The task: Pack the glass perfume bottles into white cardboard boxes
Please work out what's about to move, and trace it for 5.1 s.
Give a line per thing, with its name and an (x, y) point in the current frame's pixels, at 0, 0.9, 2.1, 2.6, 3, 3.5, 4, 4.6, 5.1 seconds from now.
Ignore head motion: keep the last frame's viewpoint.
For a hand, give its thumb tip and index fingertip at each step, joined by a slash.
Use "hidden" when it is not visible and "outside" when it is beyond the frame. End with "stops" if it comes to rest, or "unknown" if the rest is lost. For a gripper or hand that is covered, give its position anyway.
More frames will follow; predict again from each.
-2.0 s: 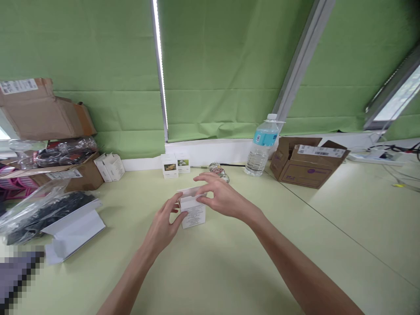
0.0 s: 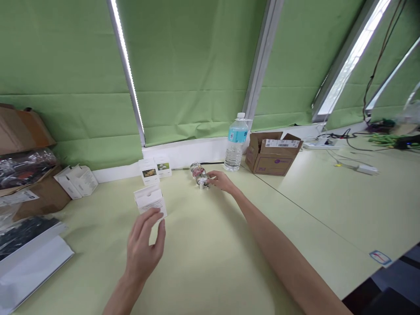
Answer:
round glass perfume bottle with silver cap: (203, 181) (201, 203) (198, 204) stops
left hand: (161, 225)/(163, 216) (187, 219)/(184, 208) (195, 208)/(195, 203) stops
right hand: (208, 181)/(206, 177) (213, 203)/(205, 196) (200, 193)/(196, 193) (199, 193)/(196, 194) stops

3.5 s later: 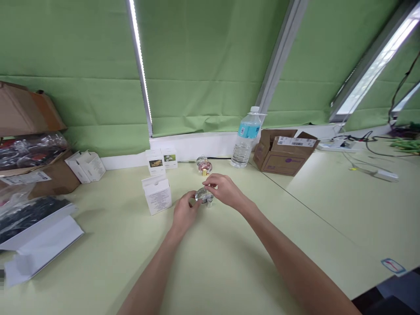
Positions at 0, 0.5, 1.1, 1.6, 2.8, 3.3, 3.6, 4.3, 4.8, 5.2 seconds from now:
right hand: (207, 186)/(203, 187) (206, 186)/(203, 187) (206, 186)/(206, 190) (205, 188)/(204, 189) (205, 187)/(204, 193) (206, 183)/(206, 194) (213, 191)/(220, 199) (210, 178)/(207, 171) (204, 184)/(203, 186) (204, 196)/(206, 188)

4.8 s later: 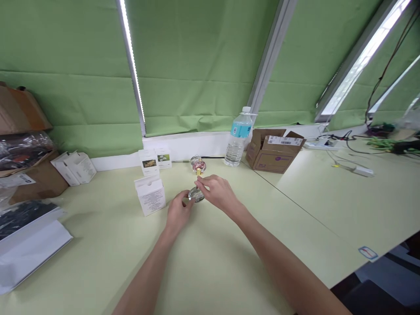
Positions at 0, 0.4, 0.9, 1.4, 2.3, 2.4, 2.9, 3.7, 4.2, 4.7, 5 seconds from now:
round glass perfume bottle with silver cap: (196, 195) (197, 195) (198, 195) (155, 175) (147, 182) (144, 181) (147, 191) hidden hidden hidden hidden
left hand: (194, 200)/(194, 195) (194, 200)/(194, 195) (144, 198)/(138, 184) (144, 199)/(150, 193) (145, 200)/(143, 193) (144, 200)/(140, 190) (145, 200)/(139, 187) (145, 201)/(139, 184) (145, 201)/(147, 191) (143, 198)/(148, 191) (141, 189)/(137, 184)
right hand: (198, 184)/(197, 186) (198, 196)/(199, 188) (200, 196)/(204, 197) (164, 179)/(165, 170) (153, 189)/(154, 181) (151, 190)/(155, 183) (148, 198)/(156, 195) (158, 193)/(156, 181) (157, 204)/(156, 200) (160, 193)/(156, 185) (162, 185)/(161, 174)

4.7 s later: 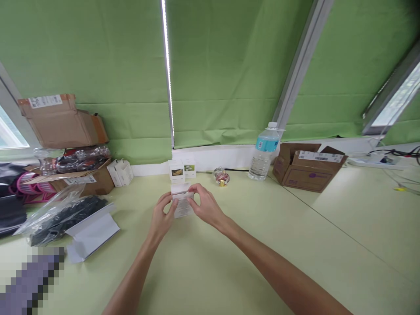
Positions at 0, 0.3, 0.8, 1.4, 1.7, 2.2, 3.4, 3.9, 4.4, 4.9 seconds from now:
white printed cardboard box: (182, 205) (183, 204) (183, 205) (184, 205) (184, 204) (182, 201) (191, 173) stops
left hand: (177, 201)/(180, 197) (175, 194)/(171, 189) (176, 199)/(179, 191) (178, 200)/(181, 194) (180, 205)/(182, 196) (182, 208)/(176, 207) (179, 204)/(181, 207) (178, 201)/(180, 205) (164, 195)/(164, 194) (122, 178)/(122, 169)
right hand: (191, 199)/(188, 191) (191, 192)/(190, 182) (189, 194)/(185, 190) (192, 195)/(185, 191) (189, 202)/(185, 192) (189, 209)/(190, 196) (194, 177)/(196, 177) (192, 180)/(193, 178) (181, 220)/(183, 229) (181, 219)/(183, 227)

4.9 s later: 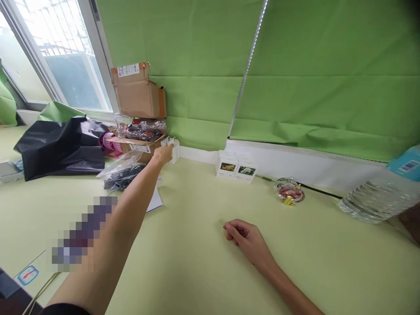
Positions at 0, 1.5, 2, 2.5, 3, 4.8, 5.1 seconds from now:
white printed cardboard box: (174, 151) (236, 211) (237, 210) (238, 209) (237, 209) (251, 212) (251, 212)
white folded cardboard insert: (155, 199) (155, 199) (155, 199) (148, 197) (147, 198) (249, 270) (247, 266)
left hand: (172, 156)/(173, 147) (194, 197)/(197, 194) (167, 183)/(166, 182) (146, 187)/(146, 182) (144, 190)/(147, 188) (251, 258)/(243, 260) (246, 252)/(242, 241)
right hand: (228, 225)/(227, 235) (243, 229)/(240, 218) (243, 227)/(240, 217) (242, 227)/(240, 217) (240, 226)/(239, 218) (264, 262)/(244, 234) (262, 256)/(242, 234)

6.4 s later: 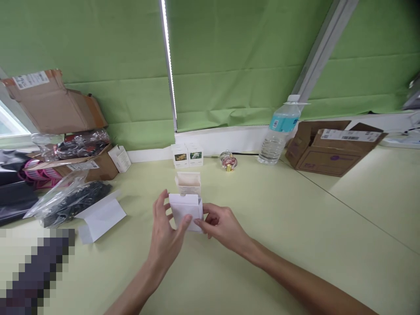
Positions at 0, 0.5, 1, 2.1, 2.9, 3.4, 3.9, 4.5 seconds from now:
white printed cardboard box: (189, 185) (189, 185) (190, 195) (193, 195) (192, 193) (192, 191) (194, 188) (194, 188)
white folded cardboard insert: (186, 212) (186, 165) (191, 169) (190, 175) (190, 182) stops
left hand: (185, 213)/(166, 192) (184, 187)/(184, 174) (184, 190)/(181, 184) (187, 190)/(181, 184) (187, 190)/(181, 181) (187, 191)/(187, 184) (207, 210)/(207, 210) (218, 216)/(216, 221)
right hand: (198, 221)/(196, 217) (195, 172)/(190, 167) (199, 178)/(196, 172) (199, 171)/(200, 174) (200, 188)/(195, 185) (204, 178)/(199, 172) (240, 164)/(239, 155) (235, 166)/(233, 162)

